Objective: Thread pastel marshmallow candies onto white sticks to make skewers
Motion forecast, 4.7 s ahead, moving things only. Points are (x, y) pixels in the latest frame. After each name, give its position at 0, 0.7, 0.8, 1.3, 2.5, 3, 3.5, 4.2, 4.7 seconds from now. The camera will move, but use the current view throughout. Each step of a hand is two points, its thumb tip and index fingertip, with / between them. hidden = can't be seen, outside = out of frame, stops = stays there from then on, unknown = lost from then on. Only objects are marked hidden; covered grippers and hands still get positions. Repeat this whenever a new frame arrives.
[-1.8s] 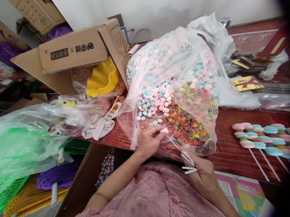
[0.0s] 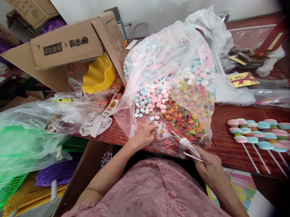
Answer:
bunch of white sticks: (194, 153) (193, 154) (194, 155) (202, 151) (185, 156) (201, 146) (198, 149) (179, 147) (182, 149)
white skewer stick: (179, 138) (179, 139) (179, 139) (184, 137) (171, 138) (183, 132) (181, 134) (170, 134) (170, 134)
pink marshmallow: (184, 142) (183, 142) (183, 143) (188, 142) (174, 142) (189, 138) (186, 140) (175, 137) (176, 138)
green ring candy: hidden hidden hidden hidden (163, 126) (186, 134) (183, 136) hidden hidden
blue marshmallow: (152, 118) (152, 118) (152, 118) (152, 118) (152, 118) (152, 118) (158, 120) (161, 123) (162, 122)
left hand: (155, 131)/(160, 131) (156, 129)/(157, 130) (162, 137)/(162, 137) (171, 140)/(171, 143) (174, 138)/(170, 124) (157, 122)/(156, 119) (156, 119)/(159, 119) (162, 124)/(162, 120) (161, 125)/(164, 120)
right hand: (197, 158)/(185, 145) (195, 155)/(185, 145) (195, 155)/(185, 145) (195, 153)/(187, 145) (181, 154)/(172, 146) (192, 147)/(185, 140) (192, 149)/(185, 141) (185, 150)/(174, 138) (185, 150)/(174, 139)

